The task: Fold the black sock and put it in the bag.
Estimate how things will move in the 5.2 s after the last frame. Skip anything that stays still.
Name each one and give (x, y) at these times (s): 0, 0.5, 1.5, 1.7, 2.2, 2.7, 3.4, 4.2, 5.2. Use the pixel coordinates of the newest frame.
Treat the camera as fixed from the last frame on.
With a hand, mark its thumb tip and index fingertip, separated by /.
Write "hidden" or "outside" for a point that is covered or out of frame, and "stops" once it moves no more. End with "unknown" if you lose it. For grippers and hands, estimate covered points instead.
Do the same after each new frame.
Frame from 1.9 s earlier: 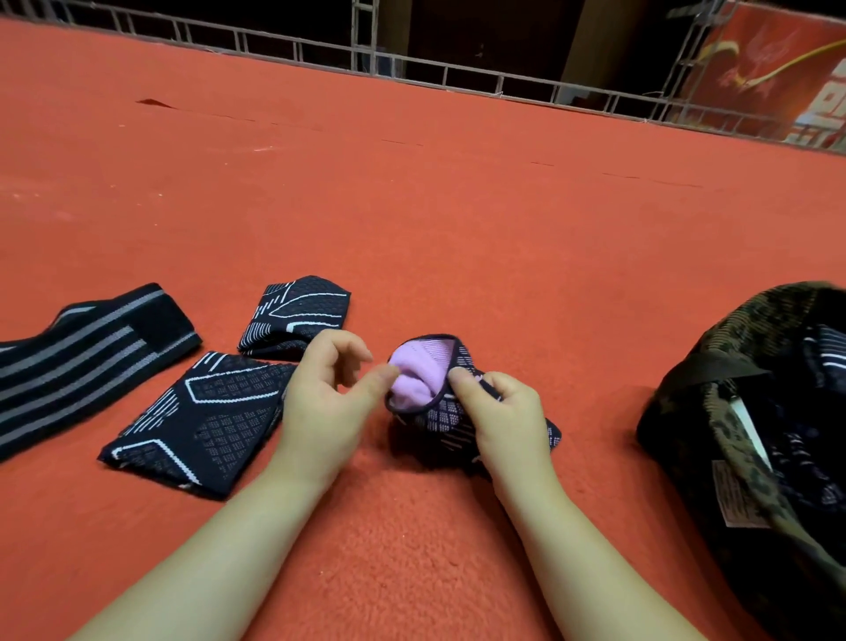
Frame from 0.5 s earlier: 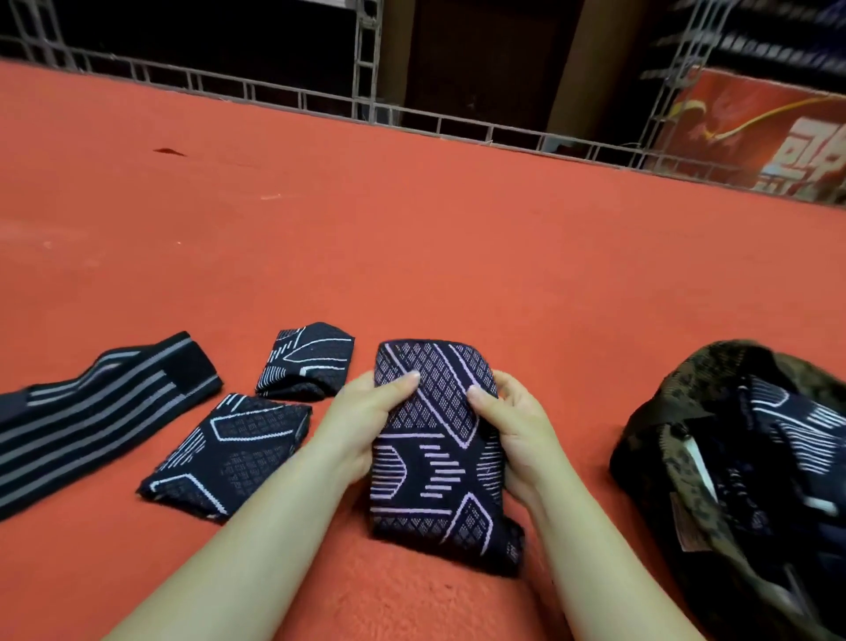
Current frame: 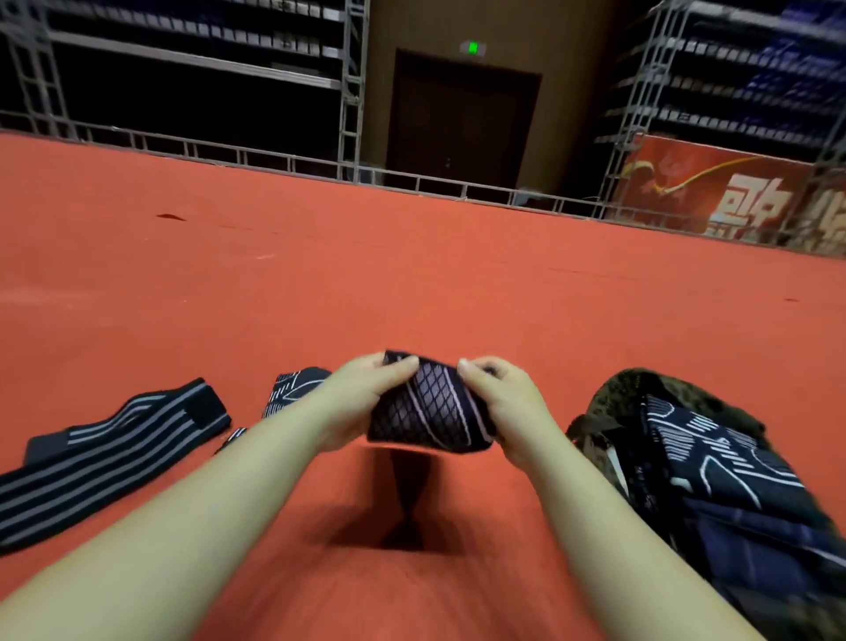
black sock with purple pattern: (430, 407) (411, 572) (404, 581) (400, 592) (392, 599) (493, 548) (747, 475) (670, 430) (677, 415)
left hand: (415, 366)/(431, 373) (392, 543)/(399, 556) (368, 568)/(376, 579) (367, 550)/(362, 555) (386, 586)/(346, 579) (474, 507)/(469, 497) (765, 488)/(741, 431) (696, 363)/(681, 366) (605, 334)/(644, 376)
right hand: (453, 365)/(457, 380) (415, 508)/(428, 524) (452, 582)/(455, 583) (452, 555)/(456, 557) (420, 560)/(451, 575) (545, 524)/(558, 513) (838, 483)/outside (699, 446)/(680, 428) (713, 412)/(689, 396)

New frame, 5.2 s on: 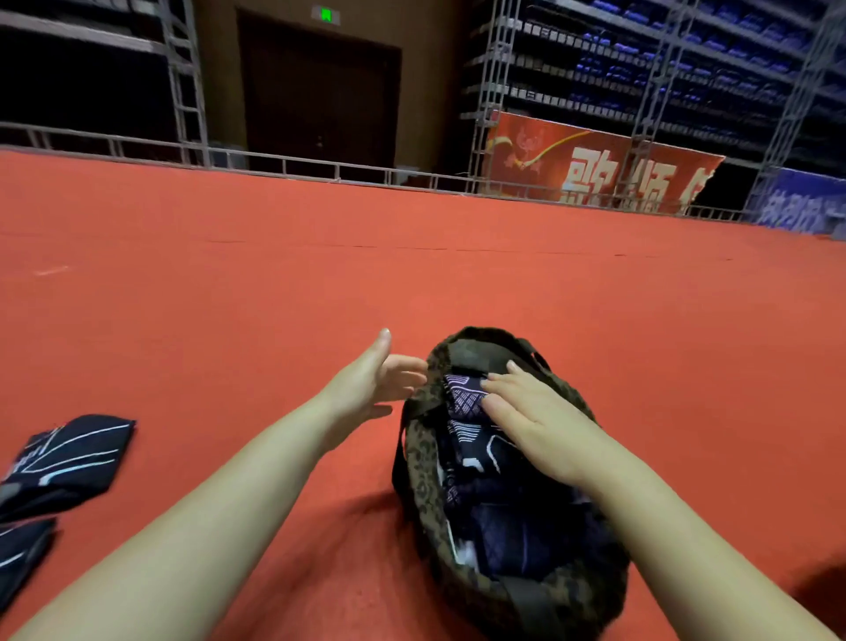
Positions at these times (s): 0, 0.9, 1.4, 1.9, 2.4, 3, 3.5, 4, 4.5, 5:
black sock with white pattern: (21, 558) (34, 570) (173, 536) (234, 536) (240, 399) (269, 629) outside outside outside (352, 501)
left hand: (386, 330)/(432, 367) outside outside/(10, 577) (67, 557)/(62, 522) (93, 377)/(89, 386) (141, 638)/(144, 597) outside (153, 636)/outside outside (310, 483)/(302, 463)
right hand: (483, 397)/(473, 380) (131, 598)/(146, 571) (130, 535)/(128, 541) (80, 552)/(73, 560) (254, 394)/(256, 400) (255, 584)/(272, 589) outside (255, 625)/(270, 596) outside/(259, 632) (349, 515)/(377, 472)

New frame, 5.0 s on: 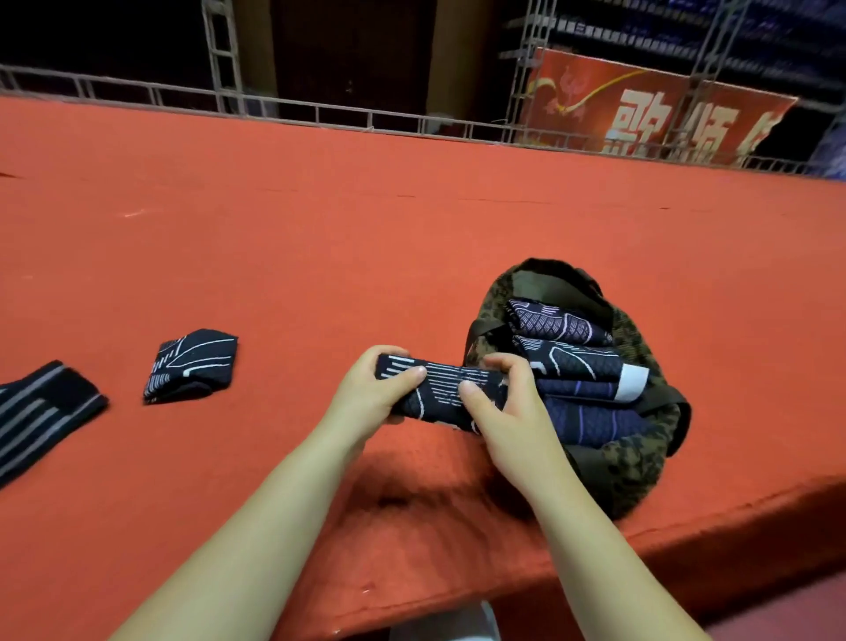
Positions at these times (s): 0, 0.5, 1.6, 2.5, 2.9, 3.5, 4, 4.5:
black sock with white pattern: (440, 393) (559, 308) (546, 294) (511, 305) (525, 299) (556, 304) stops
black sock with white pattern: (192, 366) (192, 366) (192, 366) (192, 366) (192, 366) (192, 366) (204, 362) (273, 386)
green leopard-print bag: (576, 386) (576, 386) (554, 401) (552, 398) (563, 389) (580, 378) stops
left hand: (421, 366)/(413, 352) (550, 293)/(549, 296) (543, 261)/(524, 245) (481, 280)/(475, 281) (511, 254)/(509, 257) (285, 397)/(286, 402) (170, 347)/(139, 360) (247, 381)/(246, 364)
right hand: (460, 384)/(478, 356) (588, 293)/(579, 296) (542, 313)/(538, 292) (516, 311)/(507, 289) (533, 290)/(517, 285) (324, 386)/(330, 385) (275, 406)/(290, 414) (298, 375)/(296, 389)

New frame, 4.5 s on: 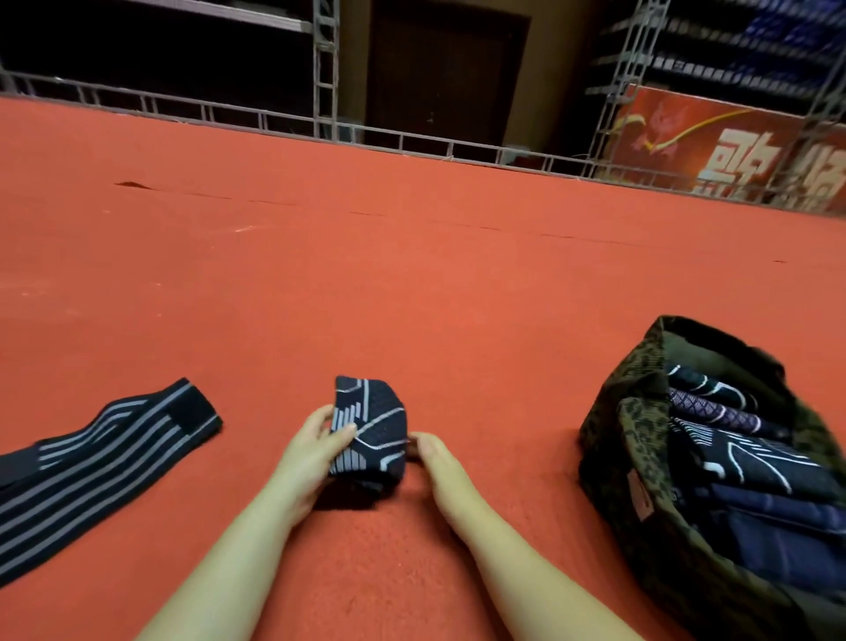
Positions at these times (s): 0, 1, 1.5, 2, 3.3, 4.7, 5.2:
black sock with white pattern: (369, 431) (434, 514) (443, 364) (414, 571) (399, 600) (654, 476) (693, 402)
left hand: (355, 430)/(353, 409) (416, 444)/(429, 428) (418, 334)/(432, 345) (382, 546)/(402, 559) (350, 588)/(359, 595) (668, 452)/(640, 408) (742, 435)/(713, 390)
right hand: (412, 434)/(398, 443) (442, 471)/(444, 476) (497, 357)/(506, 365) (443, 526)/(453, 542) (440, 597)/(459, 606) (773, 465)/(788, 441) (767, 395)/(757, 379)

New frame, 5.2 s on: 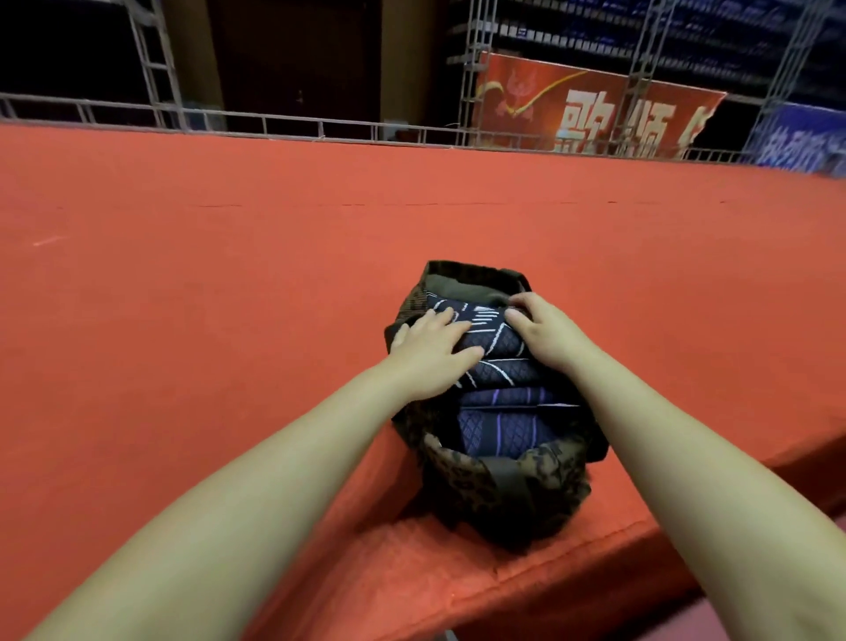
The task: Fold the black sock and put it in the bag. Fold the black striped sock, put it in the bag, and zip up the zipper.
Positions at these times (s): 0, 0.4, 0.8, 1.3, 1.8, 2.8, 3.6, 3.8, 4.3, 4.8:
black sock with grey stripes: outside outside outside outside outside outside outside (81, 612) (116, 608) (197, 549)
green leopard-print bag: (496, 403) (496, 403) (490, 405) (475, 402) stops
left hand: (477, 346)/(466, 315) (462, 326)/(459, 303) (417, 328)/(409, 338) (270, 422)/(277, 418) outside outside outside (51, 544)/(28, 550) (79, 570)/(63, 564) (201, 548)/(206, 554)
right hand: (508, 311)/(508, 299) (507, 303)/(528, 304) (458, 357)/(453, 327) (291, 380)/(306, 385) (131, 514)/(149, 488) unknown

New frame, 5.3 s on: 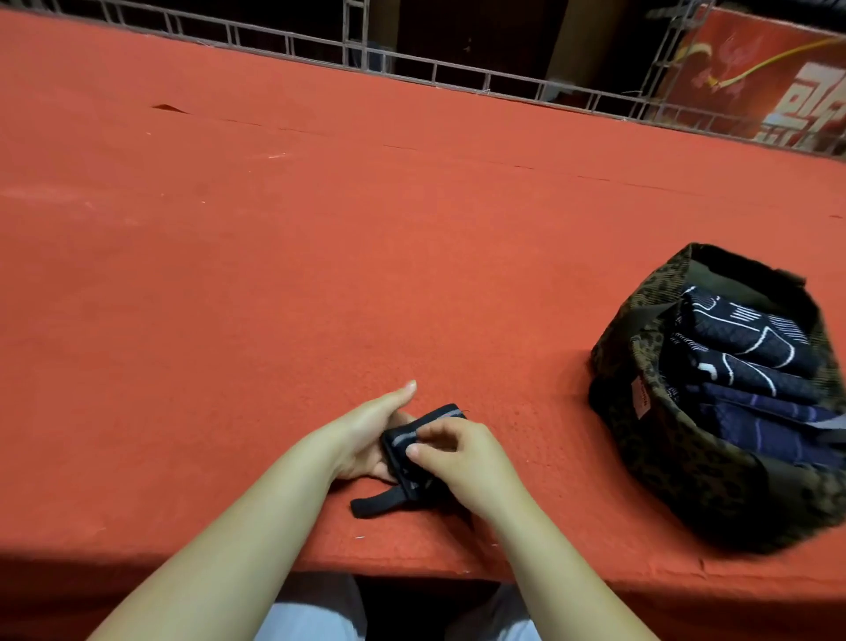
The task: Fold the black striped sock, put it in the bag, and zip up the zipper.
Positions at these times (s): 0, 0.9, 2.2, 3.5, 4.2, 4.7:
black sock with grey stripes: (420, 459) (594, 421) (764, 421) (836, 432) (814, 395) (814, 395)
green leopard-print bag: (720, 397) (720, 397) (746, 409) (789, 414) (810, 410) (827, 411)
left hand: (420, 393)/(439, 438) (577, 424)/(565, 395) (819, 478)/(756, 465) outside/(815, 451) outside outside
right hand: (410, 452)/(410, 436) (610, 407)/(624, 398) (784, 412)/(794, 428) outside/(798, 474) outside outside

